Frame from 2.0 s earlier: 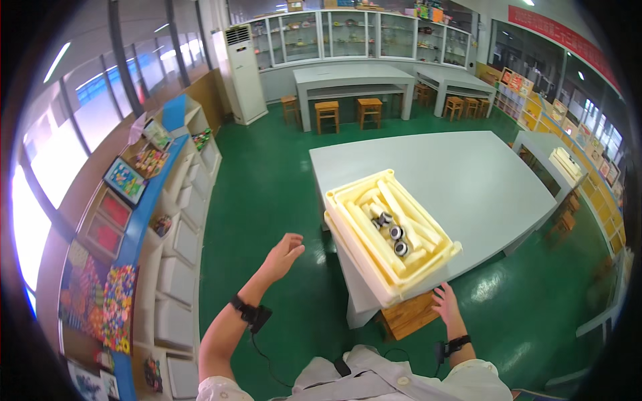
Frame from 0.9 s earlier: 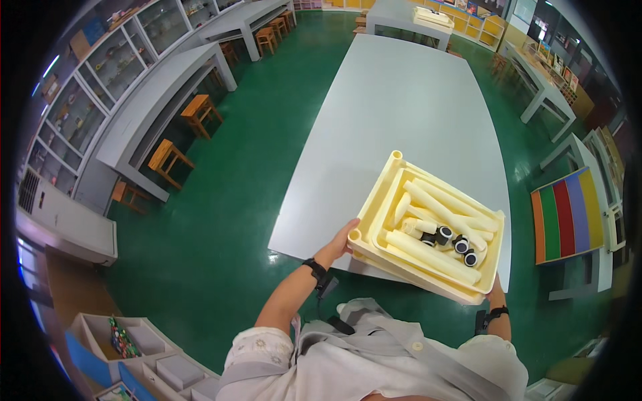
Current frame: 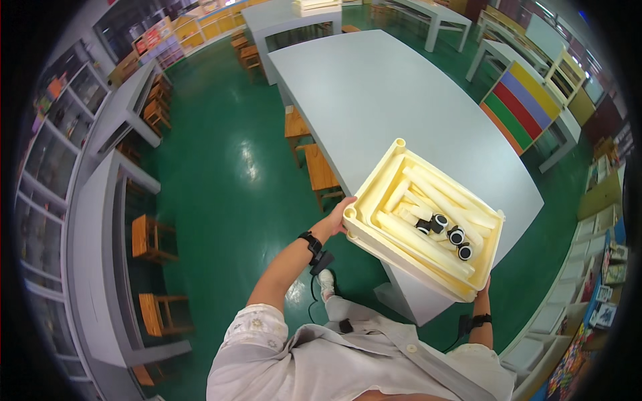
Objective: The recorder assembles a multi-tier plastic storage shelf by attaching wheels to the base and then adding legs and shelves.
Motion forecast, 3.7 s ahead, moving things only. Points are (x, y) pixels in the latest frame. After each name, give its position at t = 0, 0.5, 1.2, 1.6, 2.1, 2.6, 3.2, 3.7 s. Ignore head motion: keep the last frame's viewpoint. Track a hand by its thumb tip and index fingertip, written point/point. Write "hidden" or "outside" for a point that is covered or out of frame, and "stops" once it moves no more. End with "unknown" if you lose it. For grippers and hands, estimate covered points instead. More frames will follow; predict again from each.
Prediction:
cream plastic parts bin: (433, 223) (424, 186) (431, 160) (428, 170) (418, 143) (397, 141) stops
cream top tray with two sockets: (422, 222) (414, 188) (423, 160) (420, 170) (416, 175) (379, 151) stops
cream shelf tray with four sockets: (418, 232) (407, 208) (410, 191) (407, 193) (410, 207) (395, 236) stops
wooden stool: (297, 128) (297, 128) (297, 128) (297, 128) (297, 128) (308, 209) (287, 223) (269, 232)
curved cream plastic handle: (436, 200) (436, 174) (445, 155) (447, 154) hidden hidden hidden hidden
left hand: (353, 194)/(362, 204) (352, 147)/(361, 163) (360, 120)/(367, 139) (344, 123)/(348, 139) (333, 135)/(341, 139) (297, 197)/(303, 194) (274, 217)/(275, 213) (257, 220)/(257, 223)
right hand: (484, 264)/(474, 261) (471, 267)/(466, 261) (470, 262)/(464, 262) (472, 250)/(464, 258) (477, 276)/(471, 271) (306, 256)/(310, 261) (300, 272)/(308, 285) (267, 283)/(267, 292)

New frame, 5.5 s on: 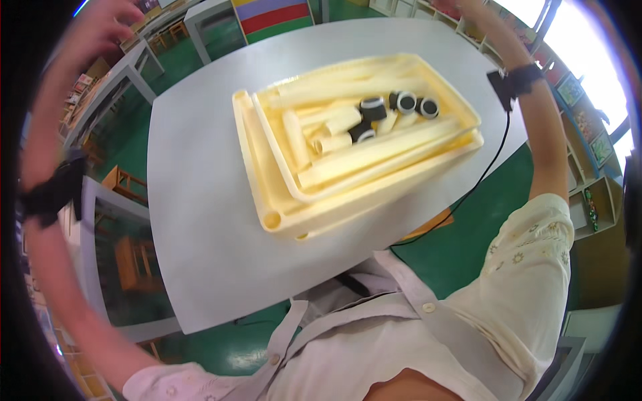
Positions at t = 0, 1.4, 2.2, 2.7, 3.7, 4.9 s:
cream plastic parts bin: (363, 122) (180, 262) (197, 248) (191, 218) stops
cream top tray with two sockets: (351, 150) (351, 150) (351, 150) (353, 136) (456, 55) (407, 120)
cream shelf tray with four sockets: (358, 177) (358, 177) (358, 177) (358, 177) (368, 155) hidden
right hand: (431, 1)/outside (193, 165)/(197, 158) (263, 203)/(224, 149) (424, 158)/(434, 143) (526, 85)/(528, 81) (537, 161)/(527, 160)

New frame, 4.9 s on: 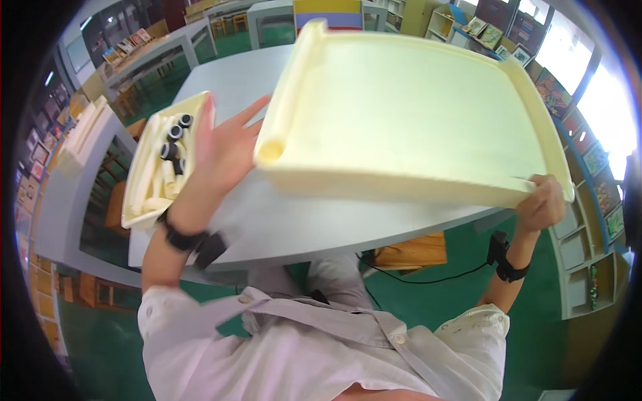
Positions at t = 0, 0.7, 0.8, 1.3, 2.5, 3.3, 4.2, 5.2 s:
cream top tray with two sockets: (406, 115) (315, 168) (311, 167) (312, 166) (312, 162) (320, 164) (313, 163) (323, 163)
curved cream plastic handle: (145, 172) (145, 172) (145, 172) (151, 153) (160, 140) (167, 166) (153, 134) (185, 155)
left hand: (237, 97)/(286, 94) (163, 157)/(165, 147) (150, 170)/(150, 165) (154, 185)/(156, 176) (165, 161)/(168, 148) (159, 167)/(151, 176) (140, 142)/(140, 156) (172, 152)/(168, 165)
right hand: (552, 182)/(540, 183) (408, 192)/(405, 199) (408, 189)/(405, 195) (409, 189)/(405, 196) (407, 189)/(404, 197) (421, 189)/(415, 196) (411, 187)/(407, 194) (403, 188)/(403, 196)

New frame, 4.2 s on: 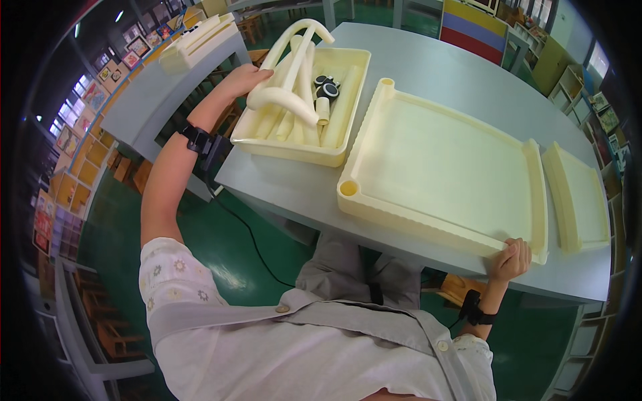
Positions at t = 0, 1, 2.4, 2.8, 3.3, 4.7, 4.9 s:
cream top tray with two sockets: (446, 172) (465, 179) (452, 178) (468, 165) (466, 141) (486, 91) (486, 91)
curved cream plastic handle: (288, 68) (320, 103) (322, 109) (349, 96) (417, 34) stops
left hand: (274, 70)/(267, 83) (319, 95)/(305, 106) (329, 109)/(310, 97) (383, 156)/(377, 147) (351, 189)/(366, 192) (200, 339)/(206, 337) (216, 356)/(222, 356)
right hand: (517, 239)/(509, 243) (512, 236)/(506, 243) (490, 234)/(504, 242) (477, 238)/(503, 244) (493, 192)/(500, 182) (337, 262)/(341, 255) (382, 288)/(387, 285)

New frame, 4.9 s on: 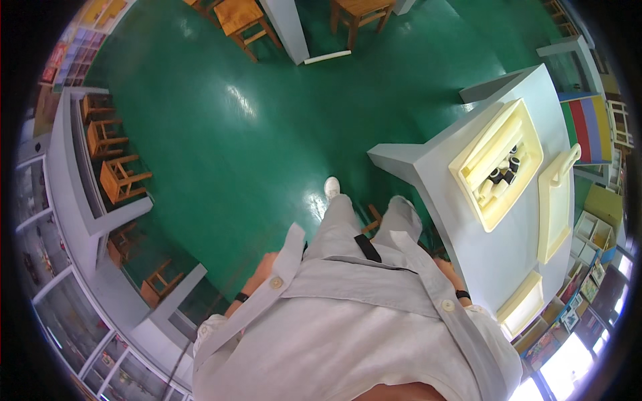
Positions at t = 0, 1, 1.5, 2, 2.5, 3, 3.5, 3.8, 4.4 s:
cream plastic parts bin: (499, 164) (499, 164) (499, 164) (499, 164) (499, 164) (499, 164) (499, 164) (499, 164) (487, 157)
cream plastic tube leg: (327, 57) (327, 57) (327, 62) (332, 89) (379, 92) (475, 142) (473, 143) (487, 150) (487, 150)
left hand: (283, 253)/(286, 252) (292, 74)/(293, 68) (311, 75)/(314, 72) (307, 89)/(306, 91) (361, 95)/(364, 99) (477, 142)/(478, 146) (462, 154)/(468, 144) (491, 134)/(494, 130) (458, 162)/(458, 151)
right hand: (432, 257)/(432, 255) (405, 277)/(404, 276) (345, 323)/(341, 327) (321, 332)/(316, 335) (364, 268)/(359, 264) outside unknown

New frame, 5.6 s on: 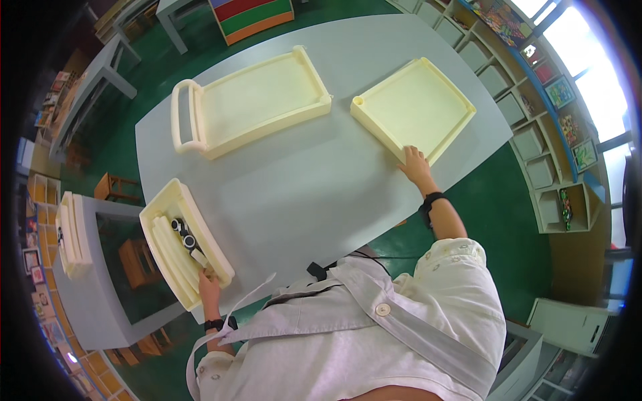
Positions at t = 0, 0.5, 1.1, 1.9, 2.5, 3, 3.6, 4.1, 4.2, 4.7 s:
cream plastic parts bin: (186, 244) (185, 245) (184, 246) (185, 247) (175, 254) stops
cream shelf tray with four sockets: (414, 108) (411, 103) (339, 174) (317, 185) (305, 190) (306, 187) (257, 140) (291, 190) (289, 186) (283, 186)
left hand: (214, 274)/(202, 265) (213, 268)/(204, 266) (215, 264)/(209, 266) (216, 261)/(213, 267) (214, 263)/(210, 260) (261, 249)/(244, 236) (198, 244)/(177, 234) (204, 238)/(215, 222) (208, 230)/(212, 211) (217, 231)/(208, 217)
right hand: (399, 163)/(405, 147) (421, 134)/(427, 127) (355, 217)/(364, 203) (277, 241)/(281, 225) (300, 198)/(305, 192) (389, 162)/(394, 153) (409, 133)/(390, 120) (400, 144)/(382, 138) (387, 142)/(369, 139) (368, 157)/(361, 141)

